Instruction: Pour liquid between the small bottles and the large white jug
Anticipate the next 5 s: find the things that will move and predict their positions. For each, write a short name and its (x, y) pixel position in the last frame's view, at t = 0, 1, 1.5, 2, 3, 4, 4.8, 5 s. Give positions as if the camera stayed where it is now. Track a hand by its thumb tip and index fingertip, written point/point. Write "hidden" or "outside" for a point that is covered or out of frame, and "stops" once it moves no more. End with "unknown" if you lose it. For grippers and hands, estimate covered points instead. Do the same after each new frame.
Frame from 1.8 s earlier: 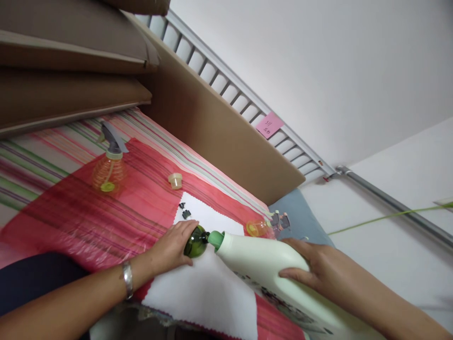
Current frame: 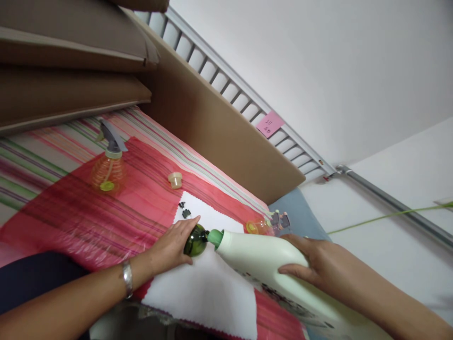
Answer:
large white jug: (287, 278) (285, 277) (286, 277) (274, 286) (231, 207) stops
dark green round bottle: (195, 241) (195, 241) (196, 241) (194, 240) (175, 260) (176, 258) (187, 258) (194, 267)
black pump head with tube: (185, 212) (185, 212) (185, 212) (185, 212) (185, 212) (183, 205) (280, 270) (290, 274)
left hand: (191, 262)/(200, 217) (191, 262)/(201, 217) (191, 262)/(201, 217) (189, 262)/(198, 217) (177, 283)/(173, 239) (178, 279)/(170, 238) (189, 271)/(181, 238) (196, 280)/(189, 246)
right hand: (280, 262)/(278, 245) (281, 263)/(277, 246) (279, 262)/(276, 243) (276, 273)/(273, 261) (237, 212)/(237, 215) (181, 207)/(184, 203) (281, 272)/(270, 256) (289, 281)/(280, 256)

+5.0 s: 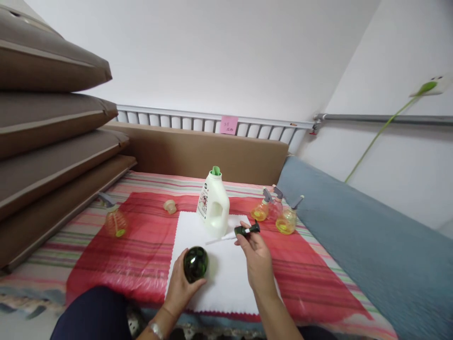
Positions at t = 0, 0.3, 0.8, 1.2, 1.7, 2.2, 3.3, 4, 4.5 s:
dark green round bottle: (195, 264) (196, 265) (195, 265) (194, 265) (195, 263) (196, 263) (197, 260) (195, 254) (194, 253)
black pump head with tube: (246, 230) (225, 232) (199, 245) (199, 243) (202, 242) (204, 241) (202, 237) stops
left hand: (200, 275)/(186, 250) (200, 277)/(186, 251) (201, 277)/(187, 251) (201, 277)/(187, 251) (202, 277)/(188, 250) (202, 278)/(189, 249) (202, 273)/(189, 244) (202, 267)/(190, 240) (202, 268)/(190, 240)
right hand: (238, 234)/(240, 222) (218, 238)/(219, 224) (195, 256)/(196, 247) (198, 254)/(196, 241) (198, 253)/(197, 243) (197, 253)/(199, 242) (198, 245)/(198, 236) (196, 245)/(199, 231) (195, 244)/(196, 233)

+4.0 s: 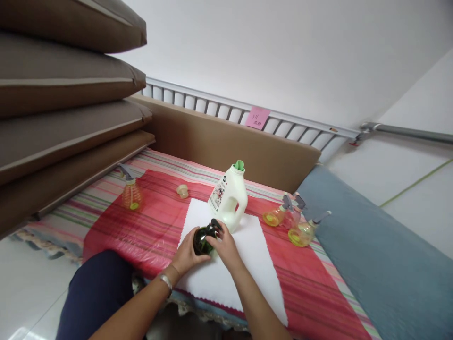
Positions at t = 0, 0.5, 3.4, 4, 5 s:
dark green round bottle: (203, 242) (203, 242) (195, 236) (236, 239) (282, 232)
black pump head with tube: (214, 227) (212, 227) (206, 225) (256, 226) (295, 219)
right hand: (208, 235)/(212, 221) (207, 234)/(209, 223) (202, 234)/(208, 225) (250, 229)/(254, 225) unknown

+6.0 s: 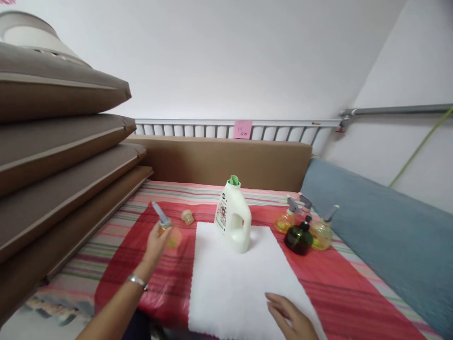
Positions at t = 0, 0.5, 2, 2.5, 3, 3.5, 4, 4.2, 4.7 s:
large white jug: (234, 216) (234, 216) (234, 216) (234, 216) (234, 216) (228, 215) (258, 235) (266, 250) (255, 249)
ribbed yellow bottle: (171, 237) (221, 270) (212, 262) (212, 266) (212, 269) (209, 253) (210, 249) stops
grey spray trigger head: (161, 214) (230, 254) (288, 276) stops
left hand: (173, 226)/(172, 224) (226, 271)/(228, 256) (217, 266)/(215, 247) unknown
right hand: (266, 301)/(261, 292) (222, 265)/(227, 259) (270, 285)/(269, 286) unknown

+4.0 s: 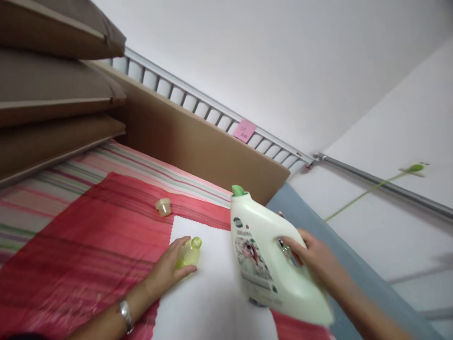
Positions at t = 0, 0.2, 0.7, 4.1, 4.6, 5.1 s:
large white jug: (275, 263) (284, 285) (276, 285) hidden hidden (294, 265)
right hand: (282, 235)/(284, 241) (288, 260)/(286, 254) (272, 273)/(271, 263) unknown

